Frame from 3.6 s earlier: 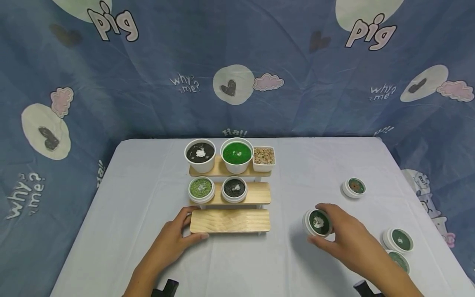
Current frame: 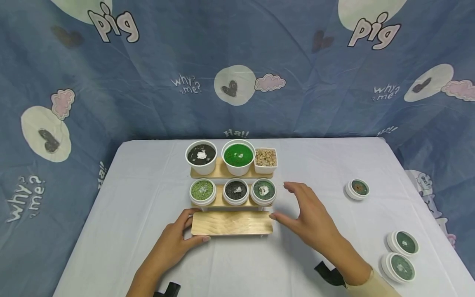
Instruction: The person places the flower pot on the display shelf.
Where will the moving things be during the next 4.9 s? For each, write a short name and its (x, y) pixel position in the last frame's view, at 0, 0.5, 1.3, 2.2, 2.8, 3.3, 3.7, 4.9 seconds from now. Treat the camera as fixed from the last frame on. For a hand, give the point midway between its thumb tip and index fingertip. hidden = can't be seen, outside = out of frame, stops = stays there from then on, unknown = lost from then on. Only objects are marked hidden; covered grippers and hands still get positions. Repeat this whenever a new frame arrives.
small white pot with speckled green top: (399, 267) (399, 267) (399, 267) (399, 267) (395, 268) (395, 268) (386, 261) (334, 237)
right hand: (271, 200) (295, 215) (356, 245) (377, 262) (380, 268) (382, 270) (373, 259) (320, 236)

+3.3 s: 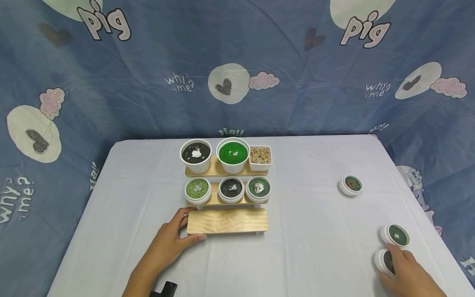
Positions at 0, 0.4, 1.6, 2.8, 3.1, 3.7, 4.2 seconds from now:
small white pot with speckled green top: (387, 261) (379, 254) (329, 232) (241, 232) (218, 231) (200, 225) (199, 223)
right hand: (375, 263) (366, 253) (315, 232) (232, 233) (210, 230) (193, 226) (192, 222)

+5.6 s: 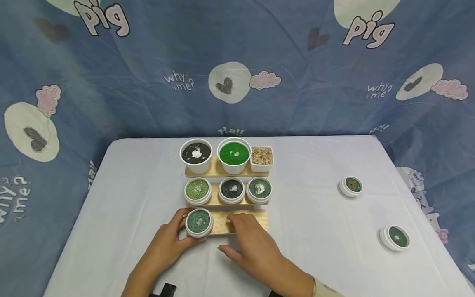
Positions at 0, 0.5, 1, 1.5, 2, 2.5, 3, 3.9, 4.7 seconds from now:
small white pot with dark green top: (395, 238) (395, 238) (395, 238) (395, 238) (395, 238) (395, 238) (395, 238) (381, 234) (341, 225)
right hand: (218, 231) (247, 235) (287, 230) (341, 221) (375, 225) (383, 231) (385, 234) (366, 228) (323, 221)

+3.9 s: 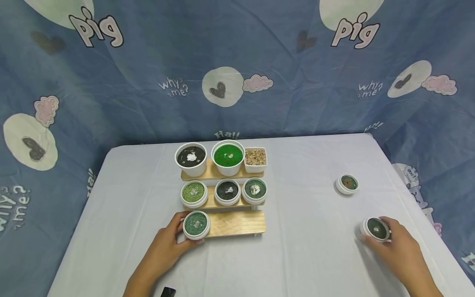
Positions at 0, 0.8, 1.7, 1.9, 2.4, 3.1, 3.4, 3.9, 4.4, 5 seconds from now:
small white pot with dark green top: (376, 229) (333, 220) (280, 226) (266, 230) (244, 234) (232, 227) (231, 226) (229, 224) stops
right hand: (363, 225) (320, 220) (270, 227) (257, 231) (237, 234) (223, 227) stops

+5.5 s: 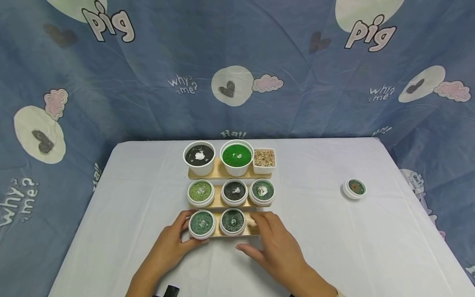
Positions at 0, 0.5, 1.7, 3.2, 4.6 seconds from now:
small white pot with green and brown top: (354, 188) (354, 188) (354, 188) (334, 204) (263, 227)
right hand: (237, 230) (274, 221) (340, 186) (322, 202) (255, 225)

